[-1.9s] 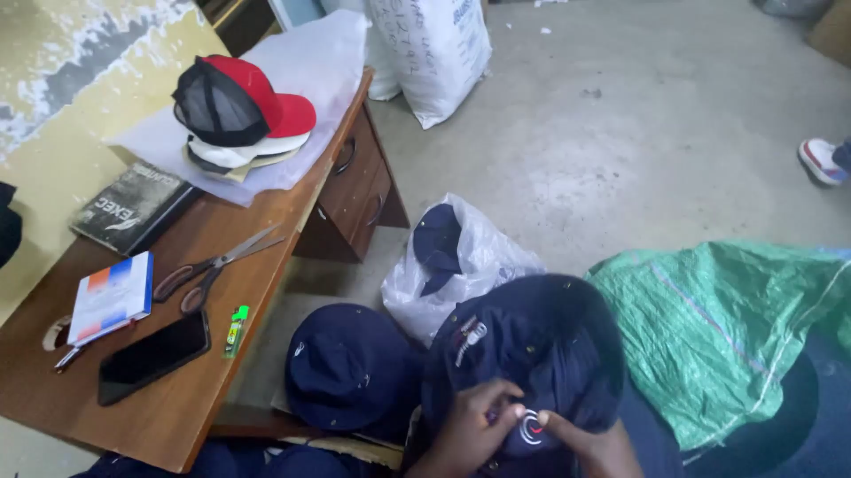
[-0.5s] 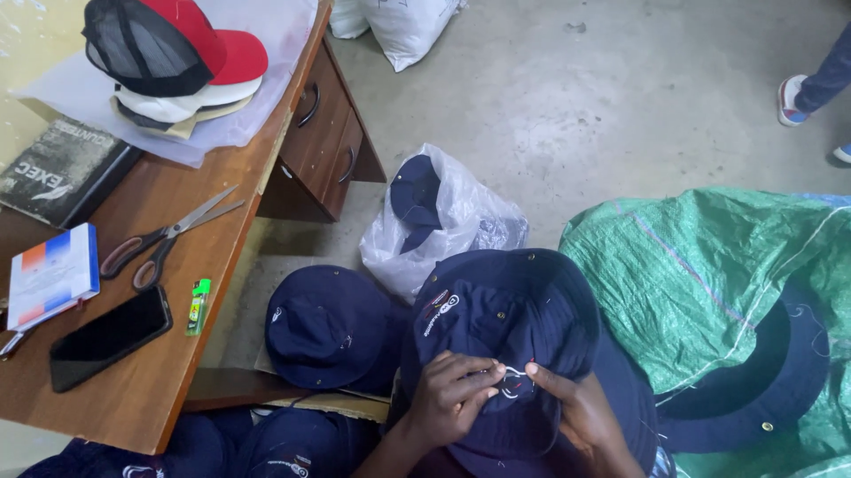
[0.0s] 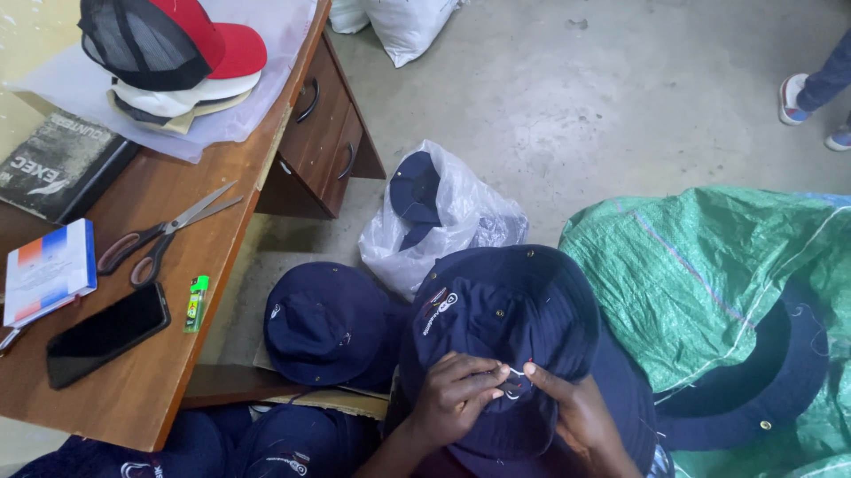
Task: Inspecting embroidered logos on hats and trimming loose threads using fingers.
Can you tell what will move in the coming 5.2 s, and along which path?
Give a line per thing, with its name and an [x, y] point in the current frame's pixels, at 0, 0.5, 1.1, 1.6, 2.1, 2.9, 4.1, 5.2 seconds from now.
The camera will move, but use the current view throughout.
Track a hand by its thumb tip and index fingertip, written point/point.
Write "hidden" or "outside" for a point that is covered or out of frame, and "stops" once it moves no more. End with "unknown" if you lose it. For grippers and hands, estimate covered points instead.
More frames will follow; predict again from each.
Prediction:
small purple seam ripper: hidden hidden hidden hidden hidden [451, 366] [505, 380] [502, 382]
left hand: [501, 387]/[507, 374] [500, 380]/[507, 374] [498, 384]/[507, 377] [499, 384]/[509, 377] [498, 382]/[512, 381] [460, 362]/[463, 342] [509, 396]/[512, 354] [505, 395]/[508, 357]
right hand: [526, 367]/[522, 340] [524, 370]/[521, 345] [527, 370]/[524, 341] [525, 369]/[519, 347] [525, 371]/[522, 345] [512, 408]/[499, 367] [533, 383]/[530, 355] [529, 385]/[529, 357]

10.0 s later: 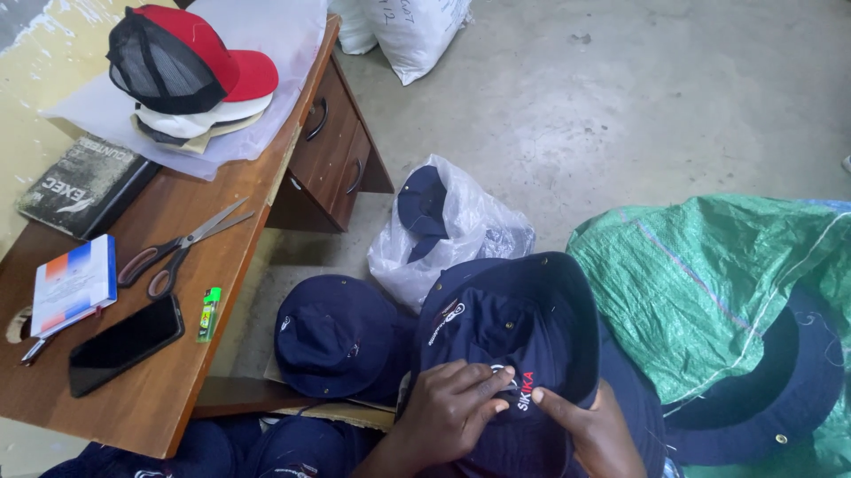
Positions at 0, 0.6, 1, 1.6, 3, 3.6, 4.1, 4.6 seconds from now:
navy bucket hat with embroidered logos: [509, 356] [508, 357] [508, 356] [508, 359] [511, 359] [512, 356] [502, 354] [488, 351]
left hand: [507, 399]/[513, 374] [508, 401]/[514, 373] [507, 400]/[513, 373] [506, 400]/[512, 372] [514, 393]/[516, 377] [503, 383]/[499, 352] [469, 377]/[479, 338] [405, 367]/[415, 352]
right hand: [534, 393]/[532, 369] [533, 394]/[533, 371] [533, 393]/[533, 375] [532, 393]/[532, 374] [534, 397]/[535, 376] [537, 394]/[539, 370] [530, 384]/[529, 358] [550, 373]/[538, 342]

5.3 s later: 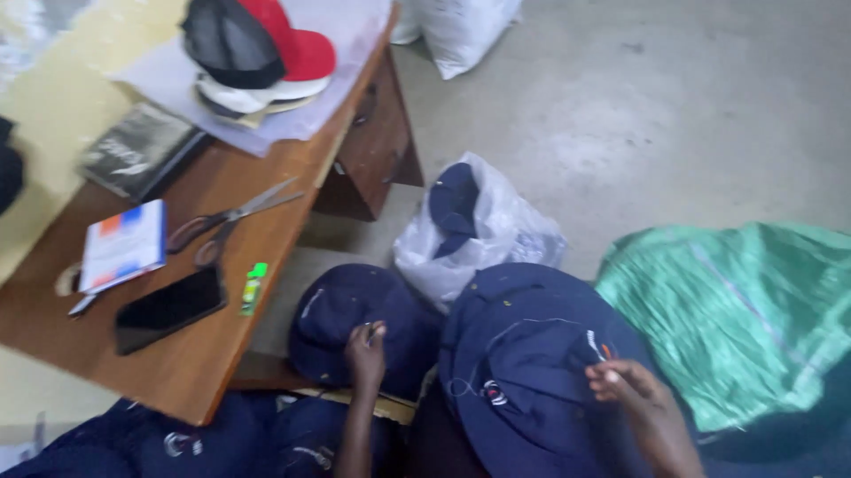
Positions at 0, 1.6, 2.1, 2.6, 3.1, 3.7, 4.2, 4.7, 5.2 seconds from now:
navy bucket hat with embroidered logos: [545, 372] [626, 356] [616, 354] [608, 364] [615, 363] [618, 368] [631, 364] [615, 367] [612, 368]
left hand: [380, 329]/[382, 323] [492, 325]/[516, 310] [567, 395]/[564, 346] [551, 389]/[552, 362] [543, 382]/[560, 367] [548, 388]/[557, 362] [553, 399]/[555, 367] [546, 387]/[558, 366] [541, 385]/[543, 361]
right hand: [608, 377]/[598, 372] outside/[654, 455] [608, 413]/[583, 393] [590, 406]/[575, 383] [605, 416]/[573, 389] [608, 418]/[582, 376] [628, 424]/[566, 378] [625, 429]/[564, 376] [629, 434]/[587, 395]

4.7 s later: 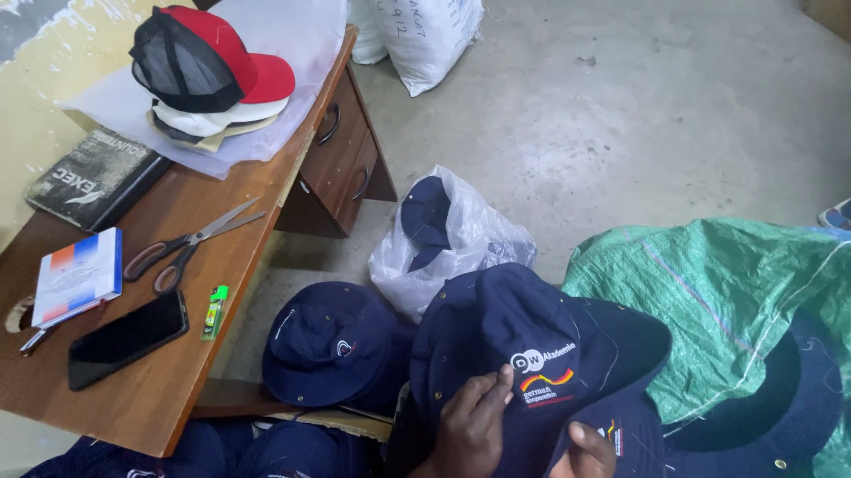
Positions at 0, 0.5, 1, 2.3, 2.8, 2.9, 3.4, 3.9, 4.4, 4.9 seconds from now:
small purple seam ripper: [501, 399] [499, 396] [497, 393] [475, 370] [477, 372] [477, 372] [483, 370] stops
right hand: [574, 426]/[516, 379] [584, 431]/[542, 397] [577, 427]/[530, 379] [558, 413]/[528, 384] [560, 412]/[529, 384] [559, 411]/[530, 385] [558, 408]/[529, 383] [560, 407]/[530, 381] stops

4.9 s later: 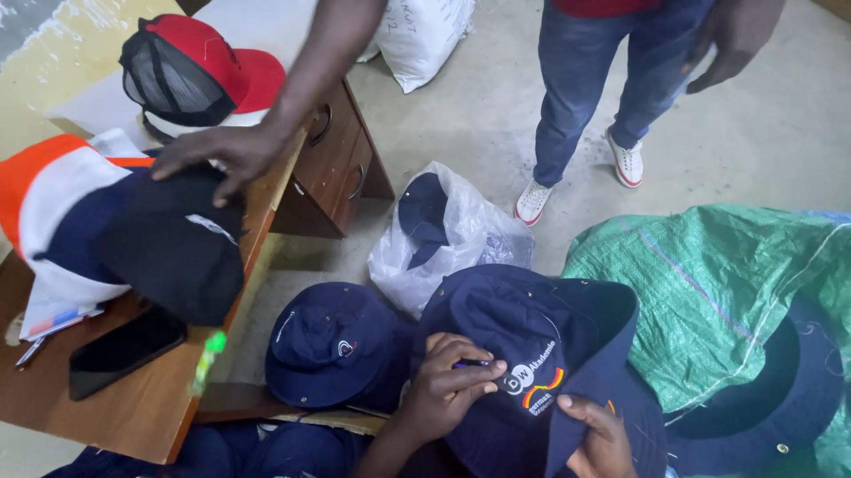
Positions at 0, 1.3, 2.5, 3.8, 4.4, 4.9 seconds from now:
small purple seam ripper: [479, 364] [470, 373] [476, 382] stops
right hand: [560, 398]/[529, 370] [545, 407]/[541, 375] [548, 414]/[545, 382] [544, 406]/[544, 369] [542, 408]/[537, 368] [544, 408]/[542, 373]

